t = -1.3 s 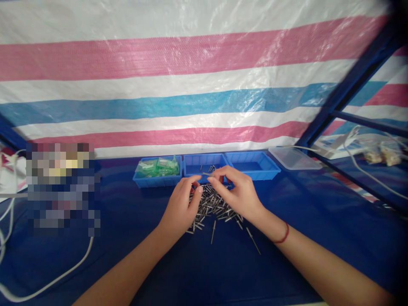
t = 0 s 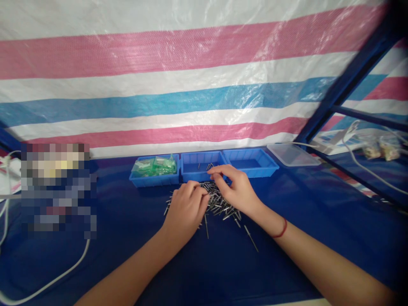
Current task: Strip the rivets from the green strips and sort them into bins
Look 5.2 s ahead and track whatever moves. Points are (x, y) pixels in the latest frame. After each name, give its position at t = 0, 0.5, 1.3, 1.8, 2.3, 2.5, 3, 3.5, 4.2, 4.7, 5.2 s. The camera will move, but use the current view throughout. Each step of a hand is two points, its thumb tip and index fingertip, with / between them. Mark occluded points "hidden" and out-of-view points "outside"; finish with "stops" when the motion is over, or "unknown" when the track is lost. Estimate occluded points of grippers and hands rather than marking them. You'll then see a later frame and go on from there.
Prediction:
silver metal rivet: hidden (201, 184) (203, 163) hidden hidden hidden hidden hidden hidden hidden hidden
silver metal rivet: (207, 226) (207, 226) (207, 226) (225, 267) (197, 192) (199, 196) (203, 197) (204, 186) (199, 182) (200, 183) (209, 166)
left hand: (207, 197)/(207, 199) (199, 189)/(201, 189) (202, 192)/(204, 182) (230, 269)/(225, 263) (200, 196)/(201, 193) (203, 199)/(205, 198) (203, 199)/(206, 200) (206, 195)/(205, 189) (199, 187)/(199, 186) (196, 184)/(197, 185) (206, 197)/(207, 196)
right hand: (216, 177)/(207, 176) (204, 184)/(207, 190) (206, 169)/(206, 167) (217, 171)/(214, 169) (223, 200)/(221, 205) (223, 211)/(226, 215) (215, 210)/(216, 212) (210, 185)/(212, 186) (203, 188)/(203, 193) (203, 193)/(207, 191) (211, 170)/(212, 166)

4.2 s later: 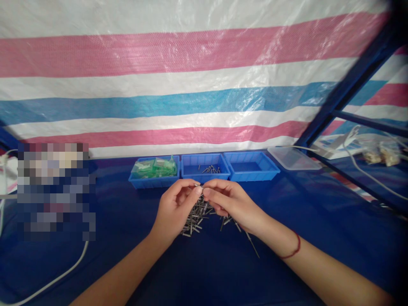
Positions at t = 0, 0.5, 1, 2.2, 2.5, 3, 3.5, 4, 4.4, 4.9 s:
silver metal rivet: (201, 186) (201, 188) (210, 168) hidden hidden hidden hidden hidden hidden hidden
silver metal rivet: hidden hidden hidden (202, 188) (203, 188) (201, 168) hidden hidden hidden hidden
left hand: (200, 190)/(199, 189) (197, 187)/(197, 188) (206, 200)/(207, 199) (200, 192)/(201, 192) (202, 194)/(203, 193) (196, 187)/(194, 177) (206, 210)/(207, 209) (210, 214)/(206, 214) (208, 205)/(206, 208) (199, 192)/(199, 192)
right hand: (204, 191)/(203, 197) (204, 197)/(207, 194) (212, 173)/(213, 168) (205, 190)/(207, 194) (207, 191)/(204, 191) (205, 176)/(201, 174) (214, 177)/(211, 178) (212, 183)/(207, 185) (214, 183)/(209, 186) (203, 190)/(204, 195)

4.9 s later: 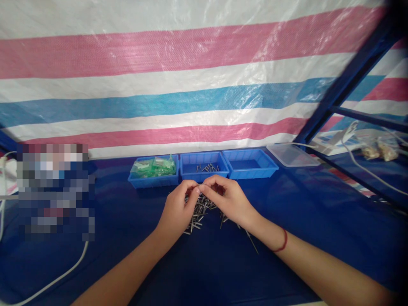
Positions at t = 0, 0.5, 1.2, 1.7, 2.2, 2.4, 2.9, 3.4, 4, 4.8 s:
silver metal rivet: (198, 185) (200, 186) (204, 168) hidden hidden hidden hidden hidden hidden hidden
silver metal rivet: hidden hidden hidden hidden (198, 183) (200, 185) (200, 186) (198, 171) hidden hidden
left hand: (198, 190)/(198, 190) (198, 191)/(198, 192) (199, 195)/(201, 195) (214, 211)/(210, 211) (196, 187)/(197, 190) (198, 189)/(198, 190) (200, 191)/(199, 191) (195, 185)/(191, 176) (189, 207)/(196, 207) (214, 211)/(211, 209)
right hand: (201, 188)/(203, 193) (205, 188)/(201, 189) (208, 172)/(205, 169) (213, 176)/(209, 178) (211, 185)/(207, 189) (203, 187)/(206, 192) (205, 187)/(202, 188) (204, 177)/(200, 177) (210, 179)/(209, 185) (211, 190)/(215, 199)

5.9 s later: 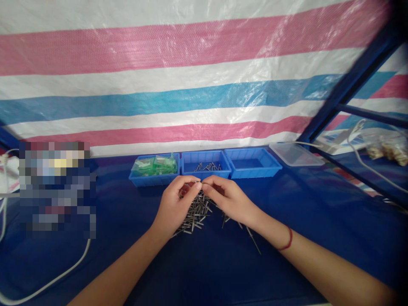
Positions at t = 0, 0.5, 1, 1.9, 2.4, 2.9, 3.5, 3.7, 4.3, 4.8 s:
silver metal rivet: (201, 182) (203, 182) (195, 165) hidden hidden hidden hidden hidden hidden hidden
silver metal rivet: hidden hidden hidden hidden (201, 192) (204, 187) (204, 188) (202, 181) hidden hidden
left hand: (199, 187)/(199, 183) (200, 187)/(202, 185) (190, 189)/(194, 183) (194, 215)/(194, 216) (198, 192)/(200, 194) (201, 190)/(203, 190) (200, 191)/(203, 190) (196, 190)/(199, 185) (184, 197)/(187, 200) (192, 218)/(193, 222)
right hand: (203, 188)/(202, 194) (206, 185)/(209, 187) (197, 164)/(195, 160) (211, 196)/(204, 198) (204, 200)/(201, 201) (205, 194)/(204, 200) (208, 193)/(209, 195) (208, 186)/(207, 187) (205, 177)/(203, 178) (209, 191)/(206, 196)

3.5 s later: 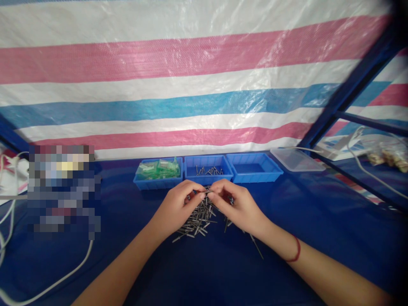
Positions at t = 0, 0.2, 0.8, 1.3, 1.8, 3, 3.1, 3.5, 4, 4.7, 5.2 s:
silver metal rivet: hidden hidden hidden hidden hidden (203, 193) (203, 194) (204, 166) hidden hidden hidden
left hand: (203, 195)/(206, 194) (199, 194)/(202, 189) (188, 200)/(190, 204) (195, 221)/(196, 225) (191, 211)/(191, 216) (198, 193)/(200, 197) (199, 195)/(201, 200) (194, 198)/(196, 199) (192, 216)/(194, 220) (200, 211)/(198, 215) (204, 213)/(201, 215)
right hand: (211, 196)/(212, 199) (212, 190)/(210, 190) (208, 181)/(206, 182) (212, 195)/(209, 200) (209, 202)/(206, 205) (208, 198)/(213, 205) (208, 198)/(214, 207) (204, 170)/(207, 174) (210, 186)/(208, 189) (209, 197)/(209, 203) (207, 200)/(209, 207)

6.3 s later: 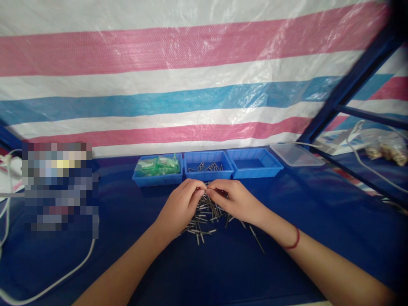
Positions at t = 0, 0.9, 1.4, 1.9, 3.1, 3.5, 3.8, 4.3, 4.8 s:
silver metal rivet: (207, 188) (206, 185) (203, 180) (201, 167) hidden hidden hidden hidden hidden
silver metal rivet: hidden hidden hidden hidden (206, 188) (208, 187) (209, 188) (208, 187) (205, 167)
left hand: (202, 192)/(206, 193) (202, 188)/(200, 178) (199, 190)/(199, 179) (197, 201)/(198, 205) (204, 191)/(205, 194) (208, 192)/(209, 190) (208, 193)/(210, 193) (205, 191)/(203, 192) (203, 194)/(200, 195)
right hand: (208, 191)/(211, 202) (208, 188)/(211, 190) (208, 182)/(207, 181) (205, 170)/(202, 165) (210, 191)/(211, 195) (212, 190)/(212, 194) (212, 190)/(210, 192) (213, 191)/(209, 193) (212, 172)/(207, 175)

